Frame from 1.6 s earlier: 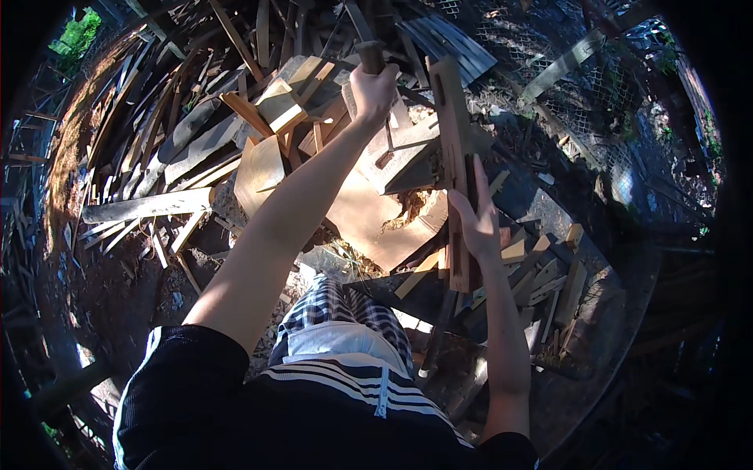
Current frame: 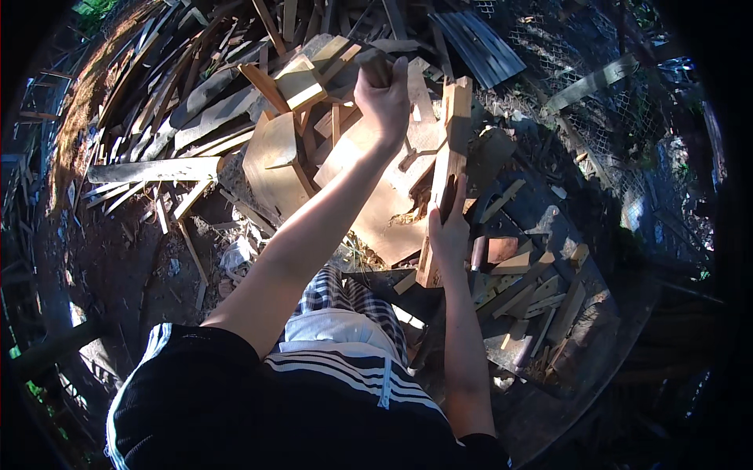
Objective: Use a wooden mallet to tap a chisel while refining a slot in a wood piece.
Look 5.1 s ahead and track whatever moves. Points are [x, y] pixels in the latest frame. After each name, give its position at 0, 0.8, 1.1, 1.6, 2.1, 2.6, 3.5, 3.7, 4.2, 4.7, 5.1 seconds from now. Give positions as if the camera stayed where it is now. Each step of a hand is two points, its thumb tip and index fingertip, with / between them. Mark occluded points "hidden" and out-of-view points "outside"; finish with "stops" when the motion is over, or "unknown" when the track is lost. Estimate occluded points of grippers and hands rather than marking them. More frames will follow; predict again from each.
wooden-handled chisel: [382, 85] [440, 108] [440, 106] [368, 107] [389, 88] [396, 100] [429, 88] [438, 97] [438, 94] [415, 89] [354, 105]
long wooden beam mallet: [445, 182] [482, 139] [480, 151] [449, 184] [445, 184] [442, 184] [518, 163] [523, 145] [525, 149] [453, 177] [437, 172]
left hand: [401, 62]/[392, 72] [466, 104]/[451, 91] [466, 103]/[449, 90] [369, 71]/[364, 84] [392, 49]/[391, 67] [423, 76]/[411, 101] [452, 88]/[440, 98] [465, 100]/[448, 109] [464, 105]/[451, 109] [439, 70]/[427, 80] [356, 66]/[360, 79]
right hand: [432, 208]/[462, 177] [515, 231]/[544, 165] [494, 236]/[525, 174] [438, 214]/[461, 182] [432, 214]/[460, 185] [430, 212]/[457, 184] [506, 183]/[549, 142] [517, 195]/[544, 133] [516, 189]/[557, 135] [443, 203]/[472, 174] [423, 202]/[455, 175]

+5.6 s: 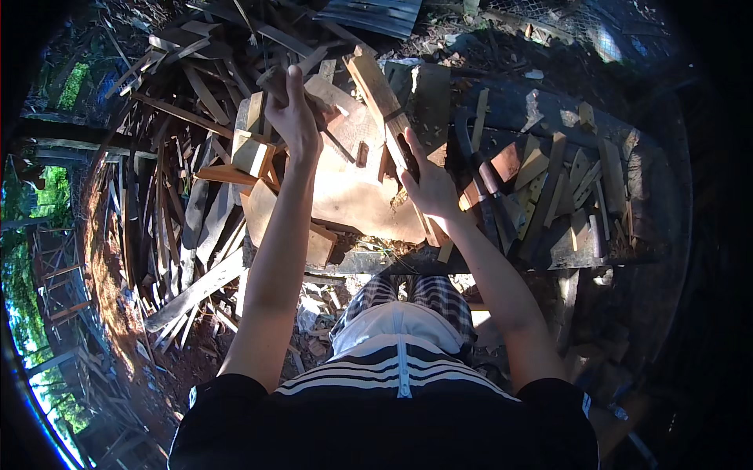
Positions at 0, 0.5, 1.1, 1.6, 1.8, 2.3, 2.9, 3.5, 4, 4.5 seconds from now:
wooden-handled chisel: [300, 108] [286, 95] [279, 120] [285, 131] [290, 153] [298, 187] [302, 170] [301, 167] [298, 164] [282, 165]
long wooden beam mallet: [398, 139] [384, 143] [389, 143] [389, 141] [391, 138] [316, 192] [314, 223] [300, 214] [389, 130] [402, 127]
short slotted wood piece: [369, 139] [364, 134] [363, 135] [361, 136] [362, 129] [379, 110] [383, 110] [383, 110] [383, 110] [373, 120]
left hand: [294, 67]/[301, 87] [289, 66]/[294, 86] [273, 88]/[284, 105] [294, 118]/[286, 115] [319, 146]/[310, 137] [319, 175]/[313, 166] [323, 174]/[312, 158] [323, 168]/[310, 152] [309, 168]/[296, 156] [287, 165]/[278, 155]
right hand: [404, 172]/[415, 129] [369, 176]/[400, 142] [372, 179]/[402, 144] [382, 177]/[406, 136] [397, 174]/[417, 132] [413, 261]/[377, 219] [395, 277]/[361, 244] [388, 265]/[347, 237] [409, 175]/[408, 121] [410, 168]/[419, 127]

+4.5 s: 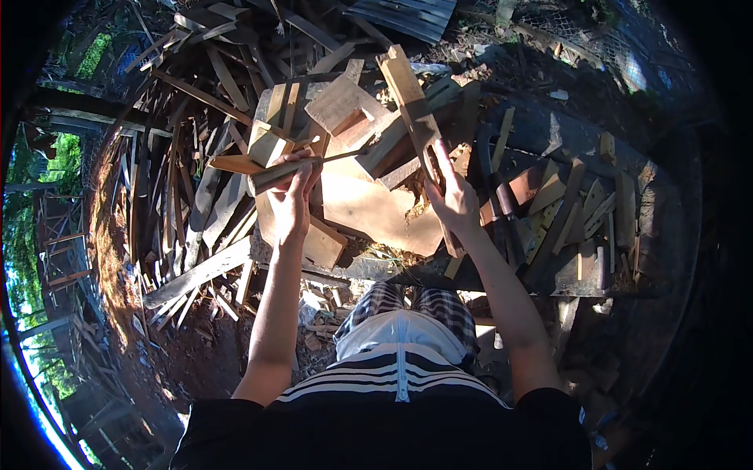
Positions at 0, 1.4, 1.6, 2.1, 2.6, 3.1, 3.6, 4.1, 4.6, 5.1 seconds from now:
wooden-handled chisel: [300, 167] [313, 125] [307, 130] [305, 113] [294, 130] [290, 135] [299, 137] [309, 139] [302, 139] [288, 156]
long wooden beam mallet: [426, 141] [421, 145] [421, 148] [417, 162] [420, 163] [414, 158] [254, 174] [323, 153] [434, 147] [429, 153]
short slotted wood piece: [398, 132] [407, 138] [412, 136] [409, 136] [402, 136] [370, 145] [381, 144] [381, 144] [381, 144] [392, 143]
left hand: [305, 168]/[297, 156] [330, 123]/[324, 120] [322, 128]/[315, 123] [315, 109]/[307, 106] [295, 125]/[297, 122] [298, 129]/[297, 126] [329, 136]/[319, 123] [323, 131]/[320, 128] [315, 137]/[307, 134] [287, 152]/[282, 151]
right hand: [429, 183]/[443, 143] [424, 190]/[441, 146] [421, 191]/[439, 147] [420, 210]/[434, 165] [424, 208]/[438, 165] [415, 198]/[429, 147] [368, 237]/[295, 180] [403, 218]/[365, 153] [447, 171]/[450, 125] [442, 193]/[444, 141]

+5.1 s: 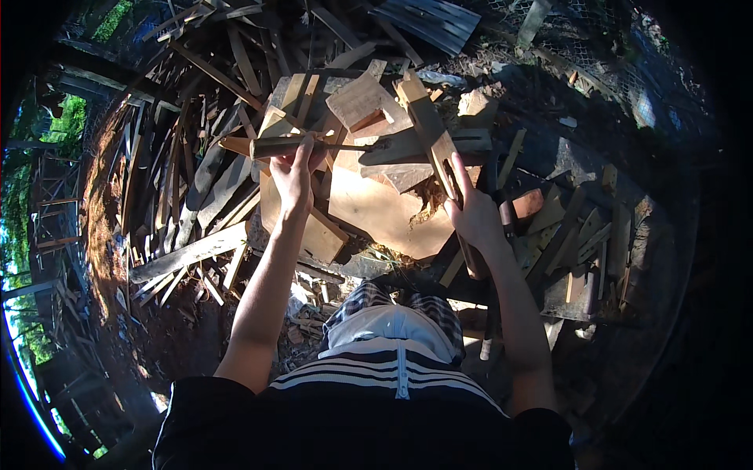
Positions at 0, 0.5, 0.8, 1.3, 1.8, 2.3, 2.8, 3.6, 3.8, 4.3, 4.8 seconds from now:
wooden-handled chisel: [306, 145] [305, 153] [310, 136] [316, 141] [319, 138] [321, 136] [332, 155] [336, 97] [338, 92] [361, 78] [382, 75]
long wooden beam mallet: [445, 162] [445, 165] [441, 163] [444, 163] [301, 191] [442, 171] [439, 174] [437, 176] [437, 176] [457, 170] [466, 127]
short slotted wood piece: [421, 147] [423, 153] [431, 158] [407, 165] [403, 178] [403, 178] [421, 157] stops
left hand: [306, 140]/[301, 138] [294, 150]/[297, 146] [314, 132]/[314, 129] [323, 141]/[318, 137] [345, 149]/[336, 136] [325, 136]/[317, 133] [320, 147]/[325, 144] [327, 58]/[340, 83] [335, 55]/[344, 86] [375, 53]/[375, 73] [399, 74]/[393, 78]
right hand: [452, 202]/[460, 153] [443, 200]/[458, 153] [442, 200]/[458, 152] [443, 195]/[458, 148] [397, 272]/[361, 214] [446, 213]/[460, 164] [440, 215]/[457, 174] [437, 218]/[455, 176] [438, 219]/[455, 176] [455, 190]/[472, 148] [464, 165]/[488, 83]

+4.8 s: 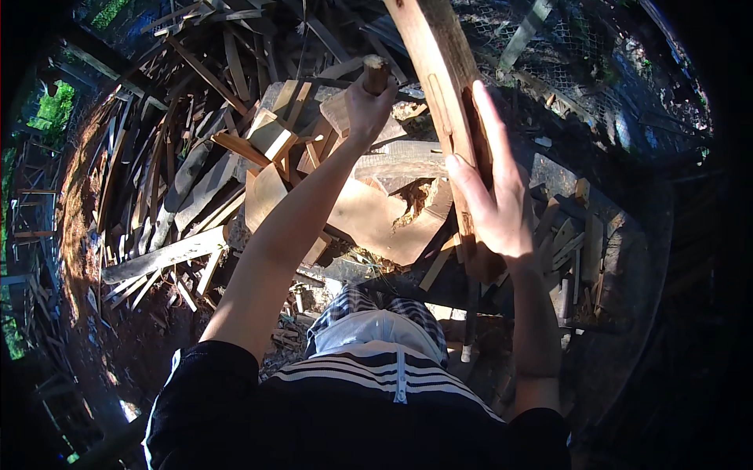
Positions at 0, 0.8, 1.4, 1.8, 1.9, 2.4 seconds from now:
wooden-handled chisel: [375, 85] [341, 96] [402, 88] [410, 101] [411, 102] [418, 113]
long wooden beam mallet: [459, 123] [429, 181] [426, 184] [425, 184] [424, 185] [464, 177]
left hand: [392, 84]/[385, 88] [353, 71]/[347, 83] [426, 92]/[411, 98] [432, 107]/[419, 102] [434, 111]/[422, 104] [435, 120]/[426, 109]
right hand: [456, 156]/[478, 88] [428, 226]/[446, 188] [422, 226]/[445, 188] [418, 228]/[441, 191] [418, 228]/[441, 191] [457, 211]/[485, 176]

